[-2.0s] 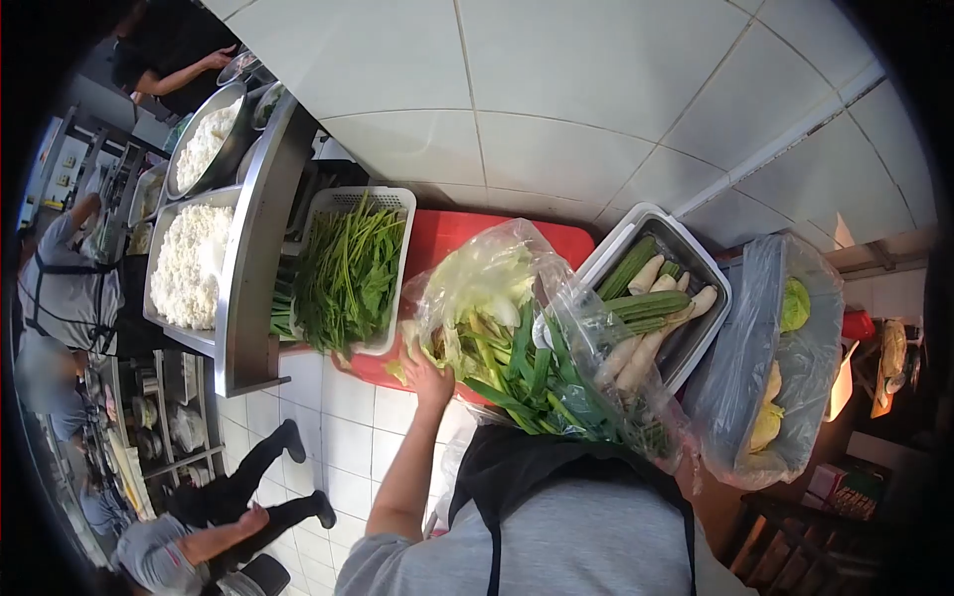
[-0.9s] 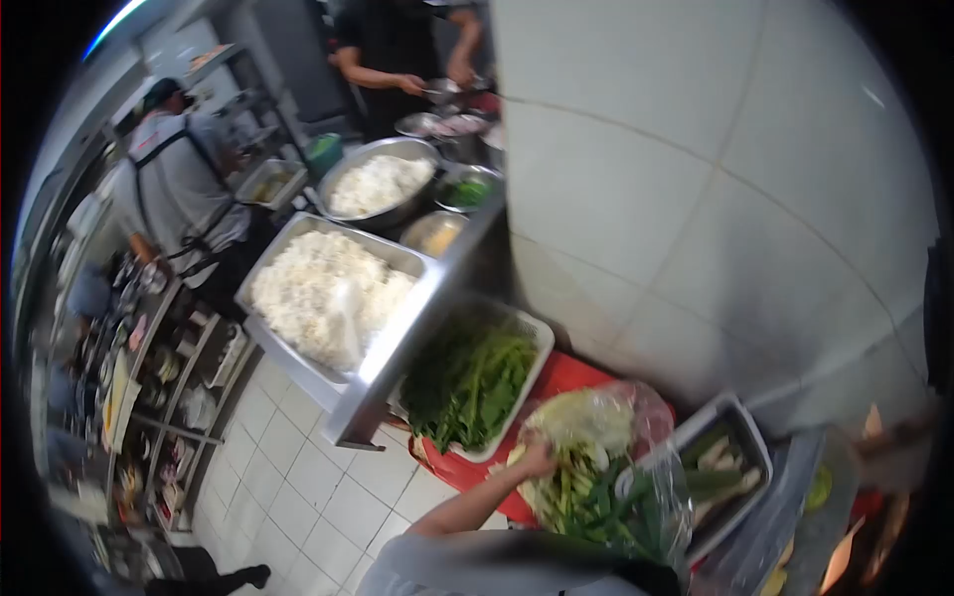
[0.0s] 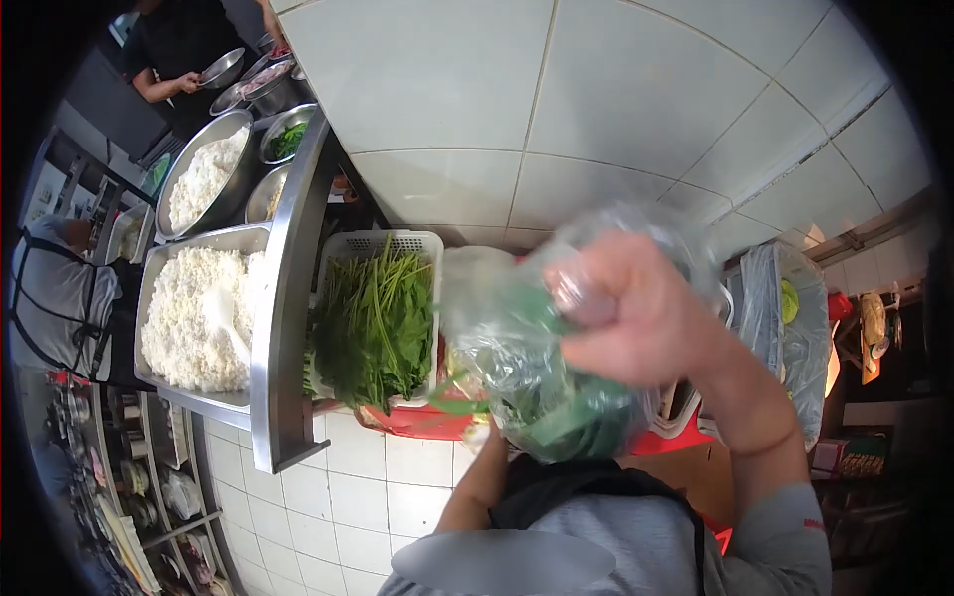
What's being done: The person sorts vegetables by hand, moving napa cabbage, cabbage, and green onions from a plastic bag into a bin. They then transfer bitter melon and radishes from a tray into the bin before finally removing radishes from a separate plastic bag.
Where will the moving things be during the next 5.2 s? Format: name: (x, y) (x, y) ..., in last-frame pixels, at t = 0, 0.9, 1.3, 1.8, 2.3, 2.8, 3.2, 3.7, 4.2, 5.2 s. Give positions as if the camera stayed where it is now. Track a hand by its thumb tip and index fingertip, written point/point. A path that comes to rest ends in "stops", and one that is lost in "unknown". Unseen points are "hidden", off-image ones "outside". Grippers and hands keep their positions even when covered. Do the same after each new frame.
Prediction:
clear bag of green onions: (559, 350) (576, 241) (596, 226) (559, 251) stops
bag of pale cabbage leaves: (470, 372) (470, 372) (478, 345) (496, 350) stops
tray of white radishes: (678, 402) (678, 402) (678, 402) (695, 407) (646, 451) (644, 416) (642, 394) (640, 372) (640, 372) hidden
left hand: (501, 387)/(490, 383) (521, 315)/(519, 309) (502, 287)/(498, 284) (470, 333)/(475, 315) (504, 530)/(504, 530) outside (547, 569)/(542, 568) (519, 579)/(520, 577) (451, 537)/(443, 534) outside/(511, 592)
right hand: (579, 333)/(607, 315) (570, 422)/(557, 404) (510, 346)/(500, 331) (632, 414)/(625, 405) (629, 426)/(611, 420) (544, 496)/(525, 493) (489, 495)/(477, 491) (507, 488)/(499, 484) (573, 308)/(567, 281) (498, 510)/(478, 501)

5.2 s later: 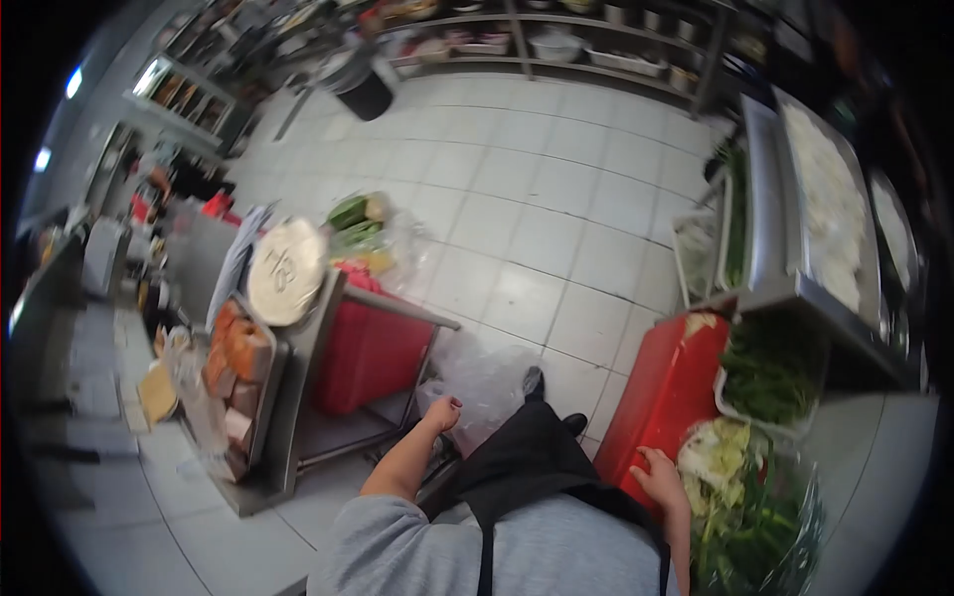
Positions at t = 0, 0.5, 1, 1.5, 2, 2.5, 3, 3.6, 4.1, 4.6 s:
large clear bag of mixed produce: (376, 238) (376, 238) (376, 238) (376, 238) (376, 238) (356, 245) (340, 239) (356, 247) stops
small bag of red chilies: hidden hidden (321, 239) (321, 239) (321, 239) (321, 239) (321, 239) (319, 238) (335, 222) (276, 189)
left hand: (455, 410)/(458, 407) (455, 383)/(457, 382) (424, 206)/(425, 204) (268, 177)/(266, 175) (239, 214)/(228, 212) (237, 226)/(235, 231) stops
right hand: (636, 469)/(644, 447) (625, 318)/(627, 299) (595, 219)/(600, 215) (463, 99)/(463, 97) (382, 152)/(386, 154) (340, 236)/(342, 235) (312, 244)/(313, 245) (327, 234)/(332, 237) (349, 215)/(356, 215) (289, 186)/(293, 186)

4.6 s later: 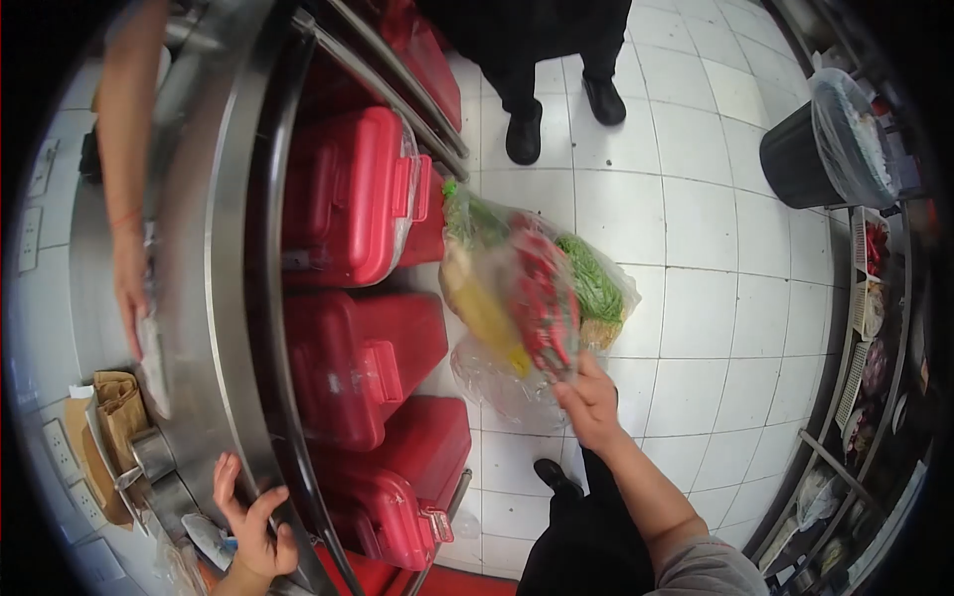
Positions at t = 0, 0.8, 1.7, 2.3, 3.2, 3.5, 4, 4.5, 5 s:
large clear bag of mixed produce: (529, 298) (529, 298) (519, 292) (516, 344) (531, 330) stops
small bag of red chilies: (544, 298) (179, 496) hidden hidden hidden (151, 382) stops
bunch of long ridged gourds: (535, 312) (535, 312) (535, 312) (534, 348) (537, 376) (576, 426) (603, 564) (596, 588) outside
thin green plastic bag: (542, 321) (542, 321) (542, 321) (543, 353) (547, 391) (587, 442) (616, 571) (617, 593) outside
left hand: (284, 524)/(275, 496) (135, 567)/(121, 499) (295, 507)/(220, 473) (274, 510)/(209, 483) (292, 507)/(225, 472) (286, 512)/(237, 483) (485, 567)/(482, 531) (490, 593)/(500, 565) outside
right hand: (559, 392)/(562, 402) (454, 587)/(436, 580) (495, 309)/(499, 311) (534, 365)/(536, 354) (546, 427)/(552, 415) (586, 485)/(593, 472) outside outside outside

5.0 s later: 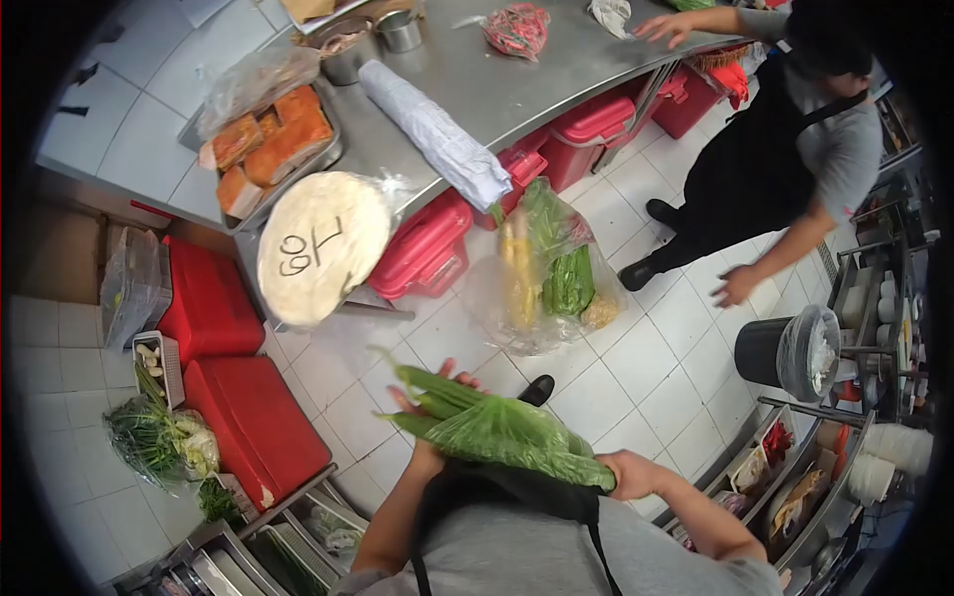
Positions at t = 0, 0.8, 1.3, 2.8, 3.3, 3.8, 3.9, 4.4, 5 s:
bunch of long ridged gourds: (492, 429) (220, 501) (239, 426) (244, 446) (243, 451) (215, 447) (215, 448) (218, 446) (201, 442)
thin green plastic bag: (522, 443) (220, 520) (206, 415) (202, 439) (200, 451) (192, 455) (179, 457) (236, 440) (198, 447)
left hand: (387, 393)/(449, 362) (226, 512)/(188, 474) (262, 460)/(227, 431) (183, 420)/(182, 417) (203, 447)/(191, 450) (166, 449)/(165, 451) (153, 455)/(154, 456) (218, 464)/(220, 463) (169, 446)/(164, 428)
right hand: (604, 498)/(590, 474) (300, 496)/(313, 476) (226, 393)/(236, 412) (216, 461)/(231, 435) (222, 468)/(224, 441) (221, 474)/(213, 438) (226, 475)/(217, 439) (236, 475)/(229, 437) (229, 466)/(223, 430)

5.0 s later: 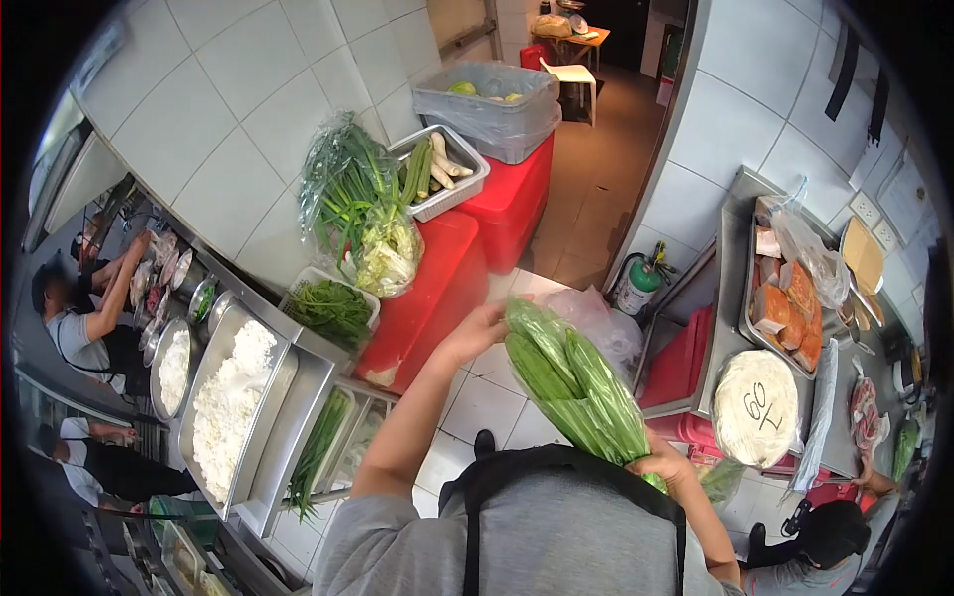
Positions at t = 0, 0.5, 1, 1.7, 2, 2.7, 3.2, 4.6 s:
bunch of long ridged gourds: (578, 390) (568, 365) (463, 268) (565, 172) (544, 102) (476, 30) (478, 48) (473, 62)
thin green plastic bag: (578, 395) (571, 365) (504, 316) (547, 161) (524, 91) (465, 53) (472, 65) (484, 75)
left hand: (514, 321)/(523, 295) (493, 261)/(493, 260) (502, 332)/(508, 334) (504, 189)/(507, 155) (531, 121)/(528, 80) (478, 33)/(472, 21) (483, 51)/(479, 48) (483, 69)/(461, 65)
right hand: (631, 475)/(616, 419) (624, 445)/(601, 400) (512, 326)/(504, 286) (577, 176)/(565, 182) (548, 79)/(536, 89) (480, 32)/(469, 37) (484, 53)/(476, 55) (546, 68)/(540, 69)

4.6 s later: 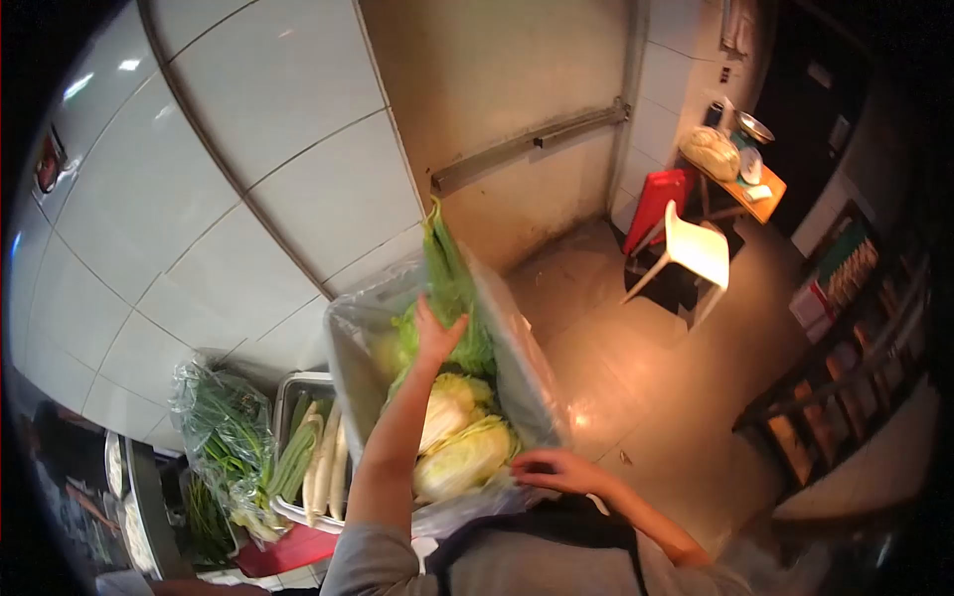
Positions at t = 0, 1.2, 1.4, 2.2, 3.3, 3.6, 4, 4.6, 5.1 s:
bunch of long ridged gourds: (452, 291) (441, 303) (434, 307) (450, 272) (423, 192) (421, 181) (462, 303) stops
thin green plastic bag: (455, 343) (445, 316) (445, 315) (435, 278) (434, 353) (392, 385) (367, 447) (419, 389) (357, 285)
left hand: (462, 320)/(420, 294) (471, 275)/(436, 283) (471, 279)/(432, 289) (423, 307)/(412, 317) (463, 326)/(439, 323) (376, 398)/(370, 404) (357, 459)/(352, 466) (443, 373)/(411, 372) (373, 282)/(343, 287)
right hand: (532, 475)/(522, 463) (467, 248)/(443, 210) (430, 257)/(415, 228) (429, 216)/(414, 203) (387, 138)/(373, 126) (397, 105)/(378, 97) (433, 256)/(419, 241) (416, 197)/(392, 191) (369, 273)/(345, 270)

